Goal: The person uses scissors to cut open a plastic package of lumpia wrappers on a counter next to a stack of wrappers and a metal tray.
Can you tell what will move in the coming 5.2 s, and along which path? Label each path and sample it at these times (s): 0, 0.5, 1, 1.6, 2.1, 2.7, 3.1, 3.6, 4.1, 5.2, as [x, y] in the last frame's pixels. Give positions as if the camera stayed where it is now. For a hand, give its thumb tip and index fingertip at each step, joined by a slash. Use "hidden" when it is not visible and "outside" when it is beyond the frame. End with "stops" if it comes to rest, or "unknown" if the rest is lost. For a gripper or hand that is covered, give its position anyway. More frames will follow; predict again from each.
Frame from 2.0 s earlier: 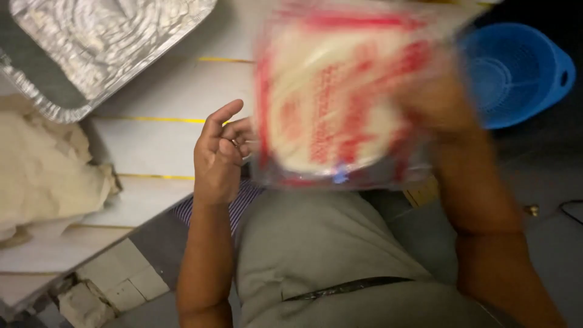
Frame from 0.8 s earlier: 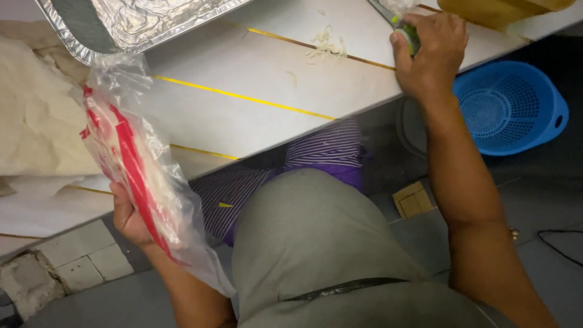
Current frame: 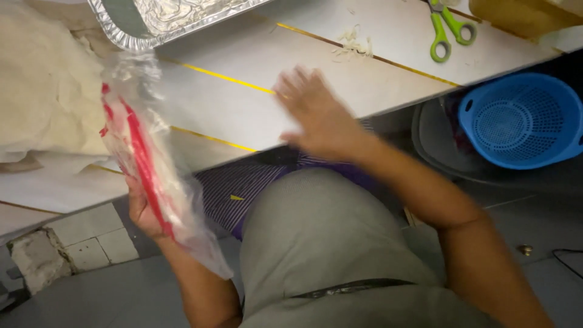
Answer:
red-printed plastic package of lumpia wrappers: [150, 164] [203, 154] [210, 134] [222, 122] [223, 139] [230, 137] [215, 179] stops
left hand: [128, 177]/[133, 139] [153, 167]/[160, 133] [174, 135]/[156, 122] [190, 128]/[152, 115] [195, 140]/[157, 122] [200, 143]/[166, 122] [225, 159]/[200, 126] [170, 187]/[143, 153] [171, 192]/[144, 160] [172, 191]/[147, 158]
right hand: [282, 136]/[277, 88] [246, 84]/[244, 39] [366, 133]/[365, 124] [368, 182]/[373, 177] [364, 148]/[360, 145] [369, 161]/[371, 154] [380, 188]/[384, 177] [369, 178]/[366, 168] [372, 169]/[363, 157] [376, 151]/[374, 147]

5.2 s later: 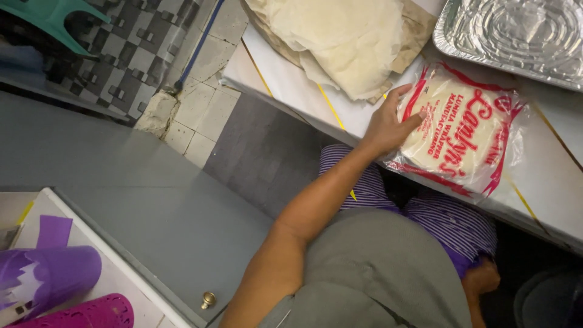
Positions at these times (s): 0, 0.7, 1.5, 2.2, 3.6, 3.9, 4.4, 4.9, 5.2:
right hand: [482, 261]/[481, 256] [471, 259]/[473, 260] [482, 257]/[481, 264] [485, 270]/[485, 261] [468, 271]/[473, 271] [478, 260]/[480, 255] [480, 261]/[480, 257] [481, 268]/[486, 262] [476, 279]/[483, 272]

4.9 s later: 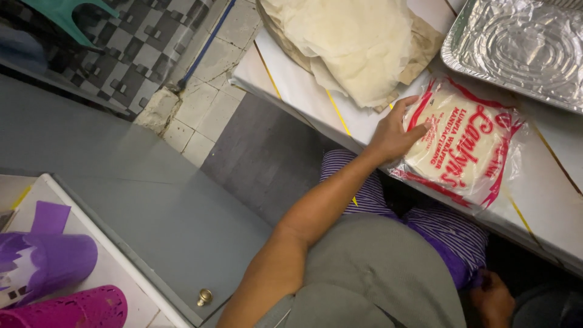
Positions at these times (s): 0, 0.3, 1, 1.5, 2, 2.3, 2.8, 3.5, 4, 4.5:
right hand: [476, 281]/[480, 275] [471, 291]/[478, 284] [461, 289]/[461, 294] [466, 293]/[468, 277] [473, 289]/[468, 280] [465, 292]/[466, 279] [469, 287]/[467, 274] [467, 295]/[470, 301] [469, 287]/[477, 291] unknown

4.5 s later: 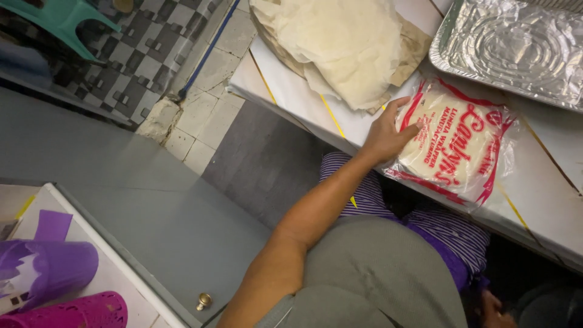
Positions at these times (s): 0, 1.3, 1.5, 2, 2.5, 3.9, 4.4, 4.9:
red-printed plastic package of lumpia wrappers: [451, 142] [451, 142] [451, 142] [464, 140] [462, 139] [462, 139] [463, 138] [467, 150]
small blade with yellow handle: hidden hidden hidden [488, 296] [491, 296] [560, 150] [561, 150] [565, 173]
left hand: [423, 124]/[411, 97] [424, 122]/[413, 95] [424, 119]/[414, 98] [433, 123]/[425, 95] [373, 109]/[362, 97] [391, 124]/[381, 104] [408, 126]/[412, 102] [415, 130]/[413, 115]

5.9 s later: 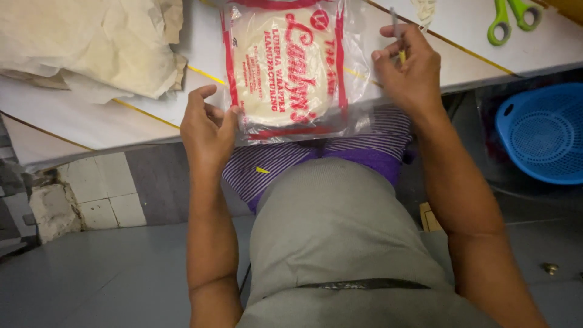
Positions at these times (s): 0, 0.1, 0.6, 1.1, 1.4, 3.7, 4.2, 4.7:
green-handled scissors: [508, 13] [508, 13] [508, 13] [508, 13] [508, 13] hidden [525, 22] [536, 60]
small blade with yellow handle: [398, 38] [392, 56] [393, 40] [386, 94] [399, 94] [449, 15] stops
left hand: [234, 110]/[215, 91] [237, 106]/[215, 90] [297, 91]/[290, 84] [383, 79]/[385, 73] [386, 72]/[386, 69] [328, 146]/[320, 128] [313, 127]/[320, 130] [342, 118]/[343, 118]
right hand: [379, 54]/[381, 35] [375, 56]/[375, 38] [395, 60]/[383, 55] [395, 106]/[382, 113] [410, 110]/[406, 99] unknown

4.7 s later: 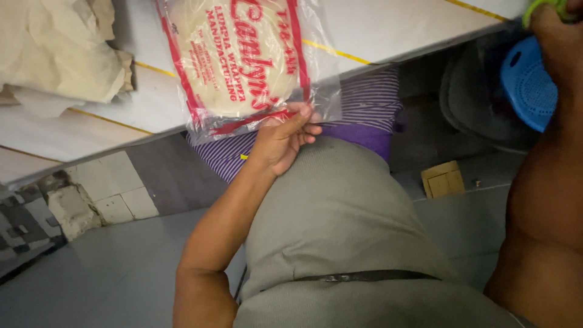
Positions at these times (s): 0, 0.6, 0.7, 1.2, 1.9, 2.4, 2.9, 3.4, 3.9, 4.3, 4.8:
green-handled scissors: [545, 9] [421, 109] [410, 129] [397, 144] [364, 128] [344, 125] [327, 116] [325, 109] [332, 113] [351, 118] [357, 113]
left hand: [307, 111]/[311, 109] [307, 114]/[314, 117] [307, 114]/[311, 120] [307, 113]/[313, 119] [315, 123]/[317, 126] [316, 128]/[319, 130] [299, 109]/[307, 119] [303, 113]/[310, 127] [302, 111]/[311, 126] [315, 129]/[316, 146] [367, 80]/[335, 55]
right hand: [545, 8]/[563, 12] [438, 154]/[407, 134] [442, 167]/[400, 152] [445, 153]/[388, 168] [409, 134]/[357, 157] [373, 147]/[325, 146] [342, 144]/[309, 134] [338, 133]/[305, 127] [354, 133]/[310, 128] [374, 141]/[325, 134] [378, 133]/[332, 130]

